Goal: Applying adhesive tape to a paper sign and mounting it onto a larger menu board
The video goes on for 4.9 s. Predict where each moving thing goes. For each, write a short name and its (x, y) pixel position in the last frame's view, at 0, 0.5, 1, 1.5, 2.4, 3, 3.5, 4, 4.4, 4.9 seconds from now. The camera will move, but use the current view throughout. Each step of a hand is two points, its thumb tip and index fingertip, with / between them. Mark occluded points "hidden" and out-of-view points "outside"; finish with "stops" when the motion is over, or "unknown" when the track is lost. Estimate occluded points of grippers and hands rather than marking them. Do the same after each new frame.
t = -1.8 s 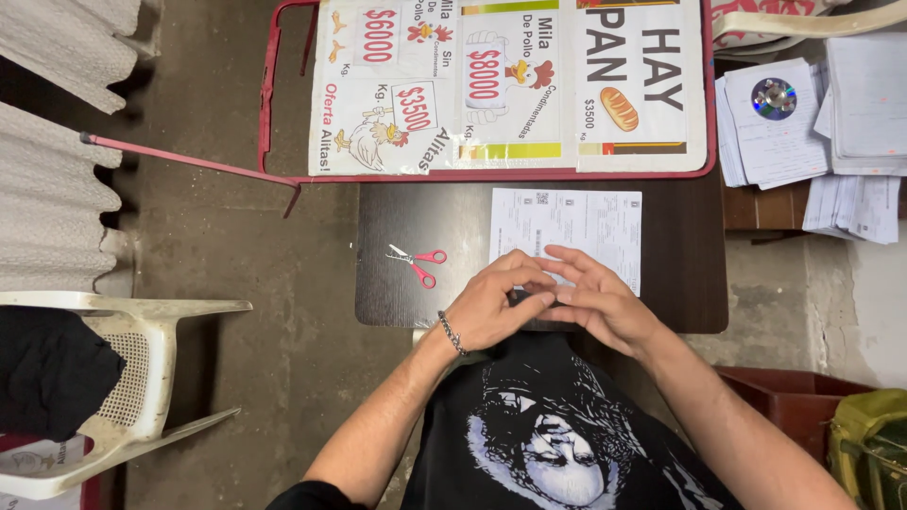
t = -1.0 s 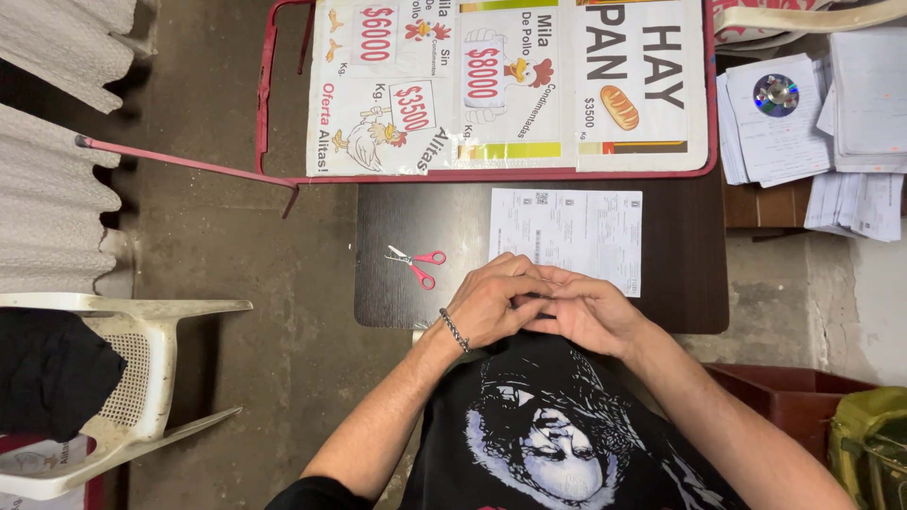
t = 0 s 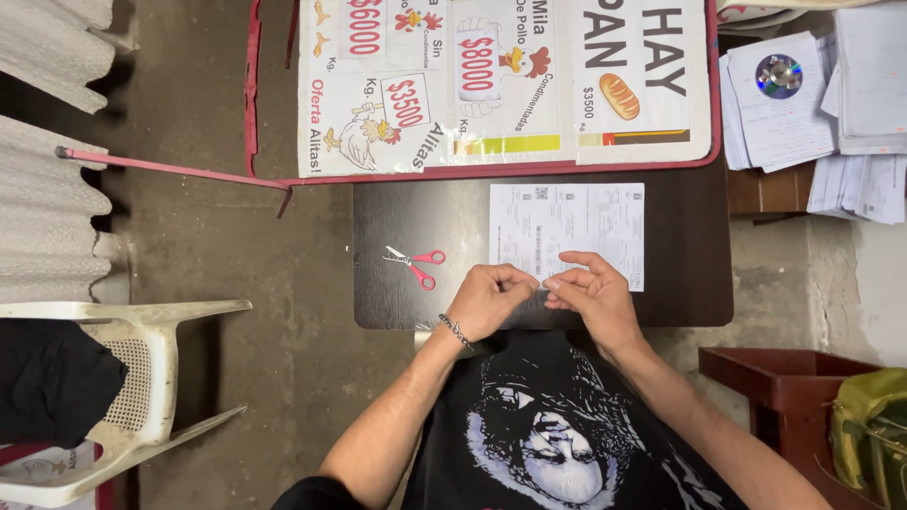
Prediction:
small piece of clear tape: (541, 285) (536, 278) (567, 247) (494, 201) (497, 199) (490, 197) (498, 188) hidden hidden hidden
left hand: (531, 289)/(536, 286) (527, 284)/(527, 277) (556, 252)/(565, 248) (486, 202)/(490, 203) (490, 202)/(491, 205) (482, 196)/(478, 200) (489, 211)/(498, 193) (477, 210)/(486, 190) (466, 208)/(458, 185) (350, 271)/(356, 279)
right hand: (552, 284)/(558, 257) (543, 275)/(558, 253) (611, 246)/(618, 233) (560, 242)/(552, 223) (514, 236)/(510, 196) (516, 238)/(505, 195) (516, 237)/(505, 195) (517, 241)/(506, 192) (508, 242)/(512, 188) (489, 320)/(483, 287)

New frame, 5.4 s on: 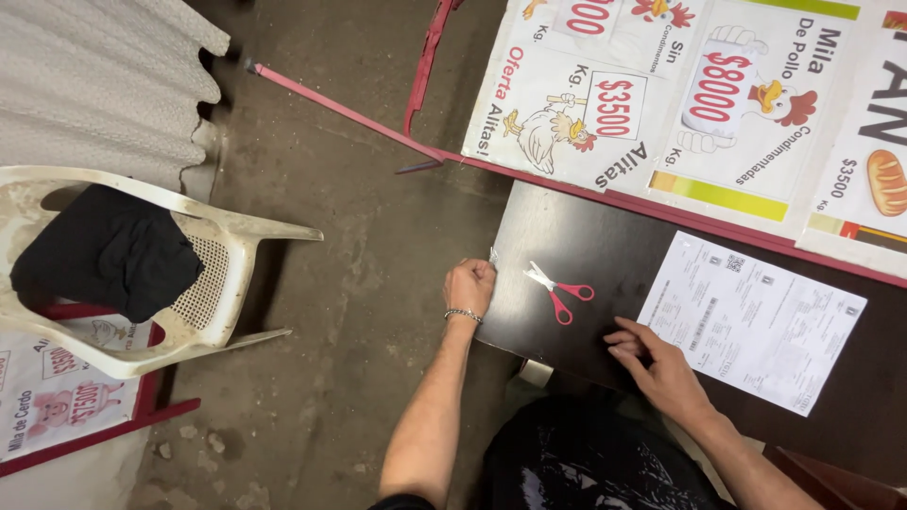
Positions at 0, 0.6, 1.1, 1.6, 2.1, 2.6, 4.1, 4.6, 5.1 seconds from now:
small piece of clear tape: (492, 255) (588, 312) (609, 329) (709, 360) (735, 366) (736, 369) (766, 364) (639, 332) (639, 343)
left hand: (485, 270)/(490, 278) (582, 318)/(584, 312) (604, 331)/(604, 327) (705, 366)/(719, 376) (718, 372)/(722, 369) (726, 365)/(718, 320) (748, 361)/(744, 361) (630, 329)/(634, 330) (632, 342)/(634, 345)
right hand: (616, 354)/(615, 320) (596, 303)/(589, 288) (670, 313)/(682, 292) (708, 336)/(705, 304) (748, 356)/(762, 312) (772, 408)/(826, 359) (781, 370)/(824, 308) (668, 379)/(664, 350) (659, 392)/(652, 353)

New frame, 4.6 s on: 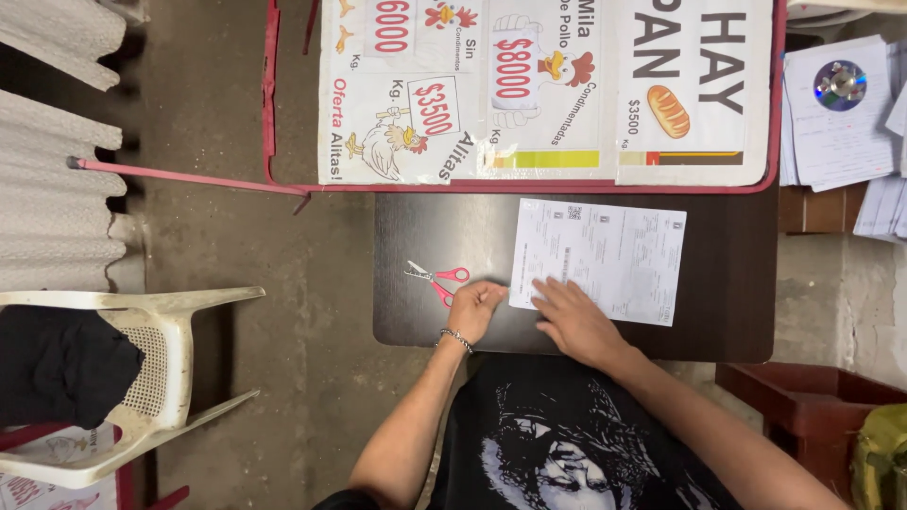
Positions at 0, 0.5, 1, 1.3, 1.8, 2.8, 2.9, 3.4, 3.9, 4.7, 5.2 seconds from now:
HAY PAN paper sign: (597, 262) (597, 262) (597, 262) (597, 262) (597, 262) (597, 262) (597, 262) (597, 263) (604, 257) (574, 261) (683, 250)
left hand: (502, 292)/(507, 292) (515, 303)/(518, 305) (515, 304)/(516, 306) (516, 304)/(515, 308) (516, 301)/(513, 307) (505, 302)/(508, 296) (505, 297)/(502, 285) (534, 269)/(511, 266) (577, 273)/(555, 269) (589, 249)/(559, 251) (529, 264)/(597, 238)
right hand: (536, 326)/(529, 301) (540, 340)/(527, 307) (542, 344)/(528, 309) (536, 343)/(521, 308) (530, 352)/(522, 307) (540, 352)/(528, 318) (552, 322)/(552, 288) (647, 271)/(677, 267) (660, 274)/(679, 266) (598, 251)/(590, 249) (714, 274)/(713, 285)

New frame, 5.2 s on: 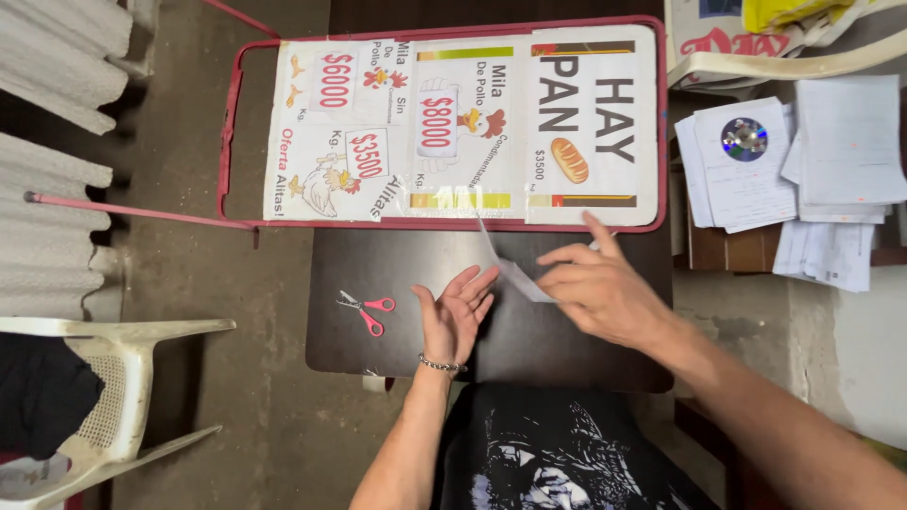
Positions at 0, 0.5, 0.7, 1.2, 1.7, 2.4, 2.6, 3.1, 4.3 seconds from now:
HAY PAN paper sign: (513, 272) (559, 229) (544, 231) (548, 253) (726, 264) (786, 224) (773, 214) (671, 158) (614, 97)
left hand: (408, 287)/(478, 265) (517, 242)/(510, 241) (505, 248)/(497, 243) (514, 293)/(502, 290) (617, 279)/(595, 236) (732, 286)/(712, 275) (712, 282)/(699, 277) (640, 248)/(628, 248) (614, 164)/(609, 179)
right hand: (547, 294)/(547, 303) (609, 294)/(582, 286) (648, 301)/(700, 277) (593, 320)/(605, 311) (824, 286)/(826, 281) (889, 159)/(861, 162) (842, 150)/(836, 137) (745, 96)/(774, 90) (651, 35)/(645, 33)

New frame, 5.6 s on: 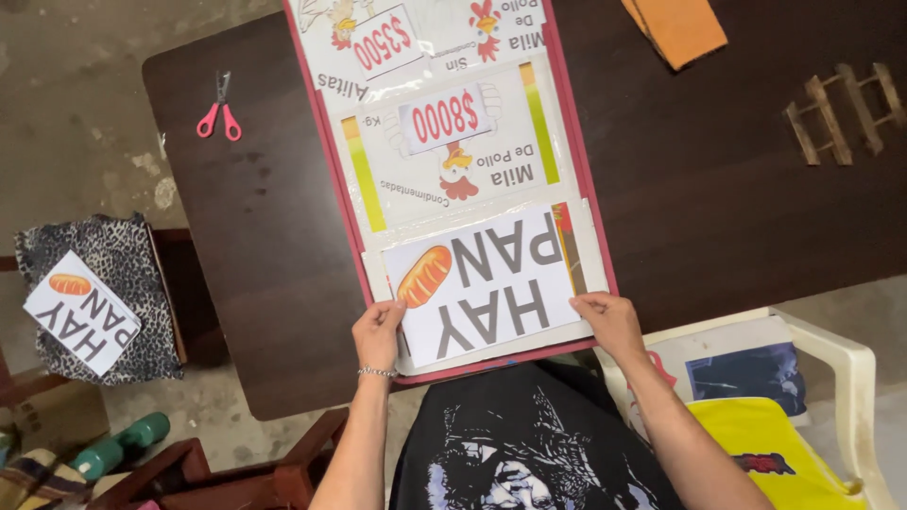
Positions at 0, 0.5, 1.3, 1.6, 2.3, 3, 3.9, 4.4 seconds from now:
right hand: (572, 304)/(573, 299) (573, 307)/(573, 305) (574, 304)/(575, 302) (572, 301)/(575, 300) (572, 301)/(575, 301) (593, 296)/(586, 294) (547, 360)/(554, 326) (543, 360)/(558, 321)

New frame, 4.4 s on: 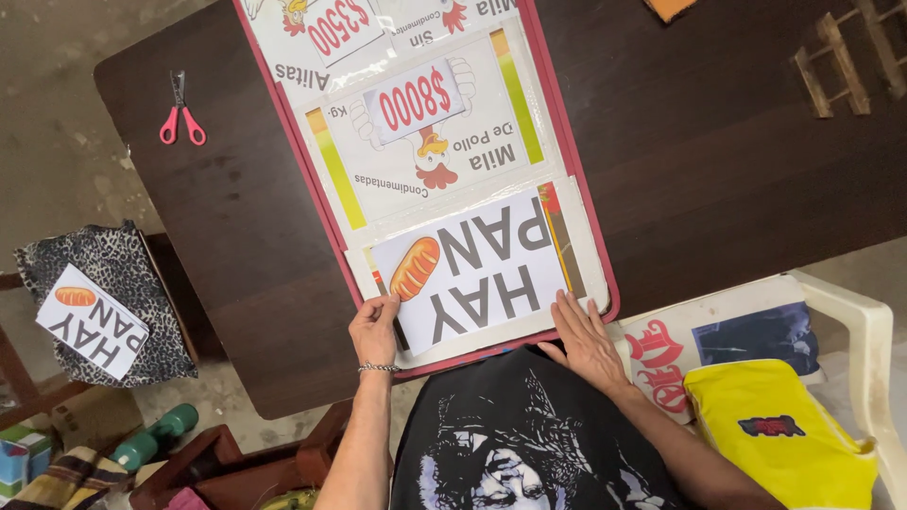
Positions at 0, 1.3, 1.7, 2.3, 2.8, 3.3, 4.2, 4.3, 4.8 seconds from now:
left hand: (399, 297)/(397, 298) (397, 296)/(395, 296) (397, 288)/(396, 292) (375, 304)/(377, 303) (391, 303)/(373, 271) (420, 344)/(373, 273) (458, 297)/(422, 240) (439, 294)/(391, 246) (442, 270)/(413, 233)
right hand: (538, 346)/(551, 306) (469, 271)/(472, 223) (408, 296)/(390, 255) (384, 296)/(366, 258) (384, 300)/(365, 259) (386, 300)/(366, 259) (467, 268)/(474, 215) (490, 259)/(511, 203) (479, 262)/(484, 213)

